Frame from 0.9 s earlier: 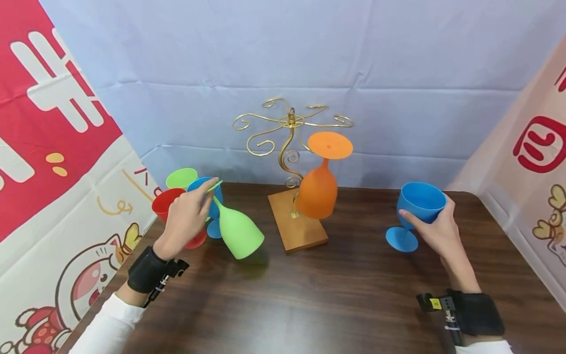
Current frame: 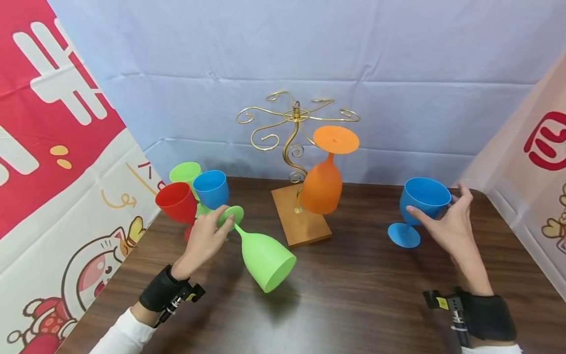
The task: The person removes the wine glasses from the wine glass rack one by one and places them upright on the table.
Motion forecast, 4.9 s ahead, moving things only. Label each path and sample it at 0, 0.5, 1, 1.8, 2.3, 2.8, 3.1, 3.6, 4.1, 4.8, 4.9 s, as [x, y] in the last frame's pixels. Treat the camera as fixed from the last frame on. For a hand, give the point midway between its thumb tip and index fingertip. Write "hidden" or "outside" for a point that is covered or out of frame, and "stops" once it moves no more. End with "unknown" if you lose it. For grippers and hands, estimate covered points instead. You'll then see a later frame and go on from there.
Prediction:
green plastic wine glass: [261, 255] [282, 269] [301, 260] [318, 275] [318, 273] [325, 269] [348, 253] [419, 245] [435, 242] [445, 235] [443, 234]
left hand: [241, 215] [270, 240] [290, 255] [305, 275] [307, 277] [307, 276] [302, 276] [299, 278] [297, 278] [284, 261] [287, 253]
right hand: [442, 192] [442, 185] [376, 217] [338, 263] [332, 266] [333, 264] [359, 247] [427, 236] [445, 232] [460, 220] [460, 219]

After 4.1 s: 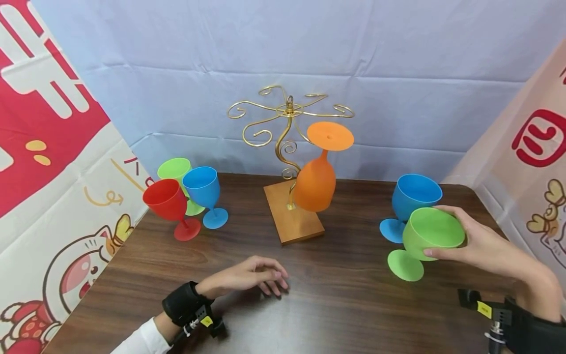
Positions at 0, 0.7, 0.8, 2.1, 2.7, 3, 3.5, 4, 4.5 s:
left hand: [290, 276] [277, 260] [280, 252] [345, 142] [353, 145] [355, 142] [350, 133] [346, 139] [339, 138]
right hand: [436, 228] [450, 216] [451, 216] [445, 214] stops

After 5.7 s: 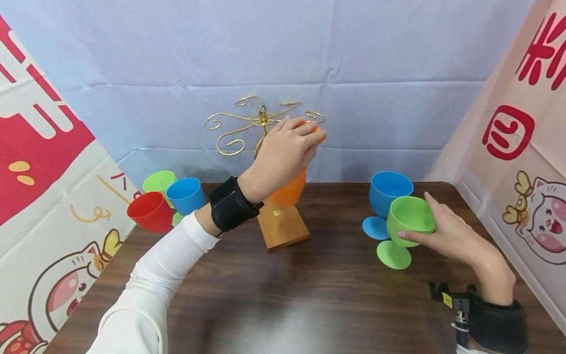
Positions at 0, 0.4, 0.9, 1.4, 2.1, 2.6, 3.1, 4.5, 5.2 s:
orange plastic wine glass: [290, 177] [290, 185] [281, 188] [258, 191] [225, 201] [236, 235] [265, 237] [284, 245] [288, 250]
left hand: [326, 142] [325, 158] [309, 163] [275, 156] [226, 166] [212, 195] [237, 226] [267, 242] [272, 251]
right hand: [420, 212] [422, 212] [423, 213] [424, 212] [448, 198] [427, 191] [405, 182] [295, 243] [297, 248]

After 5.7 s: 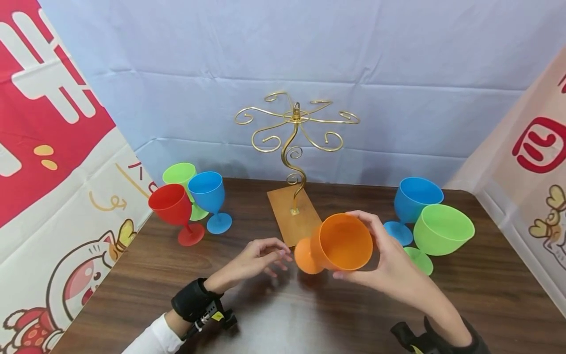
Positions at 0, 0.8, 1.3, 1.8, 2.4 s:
orange plastic wine glass: [338, 245] [375, 235] [388, 235] [395, 237] [399, 231]
left hand: [294, 254] [288, 254] [286, 255] [287, 256] [280, 255]
right hand: [347, 243] [379, 225] [393, 223] [403, 222] [411, 217]

